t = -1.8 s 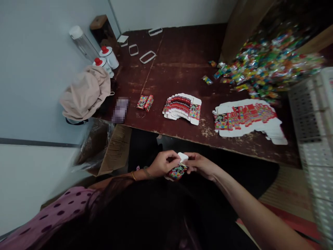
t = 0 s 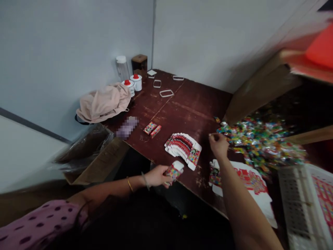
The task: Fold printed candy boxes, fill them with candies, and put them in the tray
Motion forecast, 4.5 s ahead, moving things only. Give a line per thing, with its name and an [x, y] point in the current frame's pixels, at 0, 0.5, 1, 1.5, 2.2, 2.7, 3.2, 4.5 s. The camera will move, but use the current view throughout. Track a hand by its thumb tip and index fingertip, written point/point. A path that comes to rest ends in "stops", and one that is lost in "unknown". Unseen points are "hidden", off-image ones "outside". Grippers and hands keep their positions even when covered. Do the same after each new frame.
red printed candy box: [173, 172] [168, 184] [165, 183] [163, 178] [156, 163] [160, 134] stops
colorful wrapped candy: [212, 138] [173, 175] hidden hidden hidden hidden hidden hidden
left hand: [178, 183]/[176, 178] [173, 191]/[174, 180] [171, 174]/[173, 183] [168, 178]/[174, 177] [159, 169]/[163, 163] [152, 125]/[152, 129] [152, 132]/[153, 127] [178, 187]/[175, 176]
right hand: [210, 137]/[208, 137] [175, 174]/[176, 172] [174, 181]/[173, 176] [171, 176]/[168, 171] [157, 167]/[159, 155] [159, 127]/[158, 130] unknown

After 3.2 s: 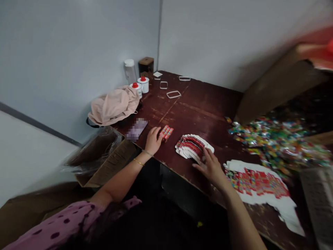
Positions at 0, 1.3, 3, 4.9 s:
red printed candy box: hidden [189, 198] [176, 203] [185, 179]
left hand: [164, 134]/[164, 129] [195, 190]/[191, 179] [179, 198]/[181, 195] [187, 173]/[185, 178]

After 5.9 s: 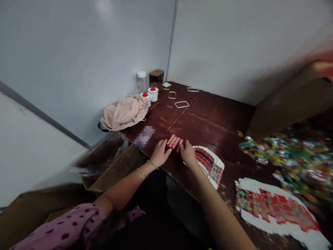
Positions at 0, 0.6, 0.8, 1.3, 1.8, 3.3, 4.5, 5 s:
red printed candy box: hidden [199, 187] [204, 194] [201, 207] [196, 233] [184, 236] [192, 188] [191, 207]
left hand: [170, 150]/[169, 140] [206, 189]/[206, 193] [210, 209]/[205, 202] [210, 210]/[203, 205] [198, 220]/[194, 210] [184, 235]/[188, 233] [193, 198]/[194, 191] [192, 185]/[196, 206]
right hand: [179, 141]/[180, 140] [205, 208]/[198, 199] [204, 201]/[203, 192] [206, 201]/[200, 199] [210, 221]/[201, 220] [191, 230]/[182, 220] [222, 173]/[216, 171] [197, 194]/[190, 195]

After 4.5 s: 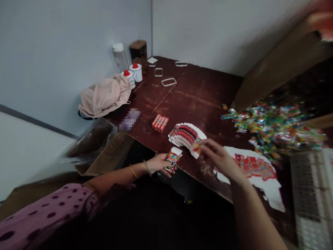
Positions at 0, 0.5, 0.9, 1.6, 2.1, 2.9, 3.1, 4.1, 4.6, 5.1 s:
red printed candy box: [172, 160] [170, 174] [174, 172] [166, 165] [166, 126] stops
red printed candy box: hidden hidden hidden hidden hidden [188, 155] [186, 163] [180, 176] [171, 200] [163, 194]
left hand: [175, 168]/[176, 162] [173, 158]/[178, 174] [177, 168]/[178, 171] [171, 167]/[173, 165] [159, 130]/[155, 120] [193, 156]/[193, 161] [190, 171]/[190, 167] [189, 173]/[183, 174] [175, 196]/[174, 195] [166, 193]/[173, 184]
right hand: [201, 144]/[197, 143] [177, 165]/[172, 166] [174, 171]/[172, 164] [174, 163]/[169, 157] [167, 121]/[167, 122] [186, 168]/[185, 157] [188, 164]/[188, 156] [189, 169]/[192, 162] [178, 193]/[174, 183] [168, 186]/[163, 183]

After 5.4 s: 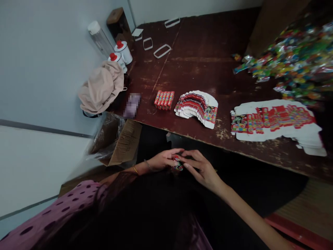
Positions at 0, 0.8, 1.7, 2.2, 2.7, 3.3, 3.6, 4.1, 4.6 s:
red printed candy box: [177, 165] [207, 135] [196, 133] [195, 135] [184, 139] [178, 118] [174, 97] stops
red printed candy box: hidden hidden hidden hidden hidden hidden hidden [209, 113] [192, 134]
left hand: [181, 165]/[187, 152] [212, 139]/[215, 133] [201, 140]/[202, 131] [197, 132]/[199, 133] [191, 136]/[193, 134] [180, 122]/[183, 110] [162, 99]/[159, 90] [187, 120]/[189, 119] [204, 140]/[203, 134]
right hand: [185, 163]/[178, 157] [290, 72]/[316, 60] [207, 117]/[208, 119] [196, 133]/[193, 128] [193, 130]/[189, 126] [178, 116]/[179, 109] [170, 90]/[172, 89] [213, 124]/[209, 123] [196, 131]/[193, 126]

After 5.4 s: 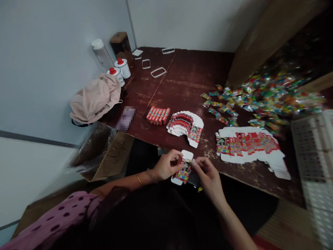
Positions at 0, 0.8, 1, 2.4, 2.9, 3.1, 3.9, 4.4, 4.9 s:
red printed candy box: [183, 170] [174, 186] [177, 187] [173, 183] [173, 183] [172, 183] [177, 152] [182, 160] [174, 166]
colorful wrapped candy: hidden hidden hidden hidden hidden hidden [223, 112] [187, 143] hidden
left hand: [186, 167]/[183, 156] [179, 182]/[184, 177] [179, 190]/[184, 181] [172, 171]/[182, 178] [175, 172]/[181, 171] [175, 171]/[181, 170] [180, 157]/[182, 150] [185, 166]/[186, 157] [177, 154]/[182, 157]
right hand: [193, 162]/[196, 164] [180, 176]/[175, 175] [182, 182]/[177, 177] [177, 172]/[176, 173] [180, 175]/[176, 176] [175, 181]/[172, 171] [220, 113]/[222, 110] [189, 144]/[188, 144] [177, 155]/[174, 157]

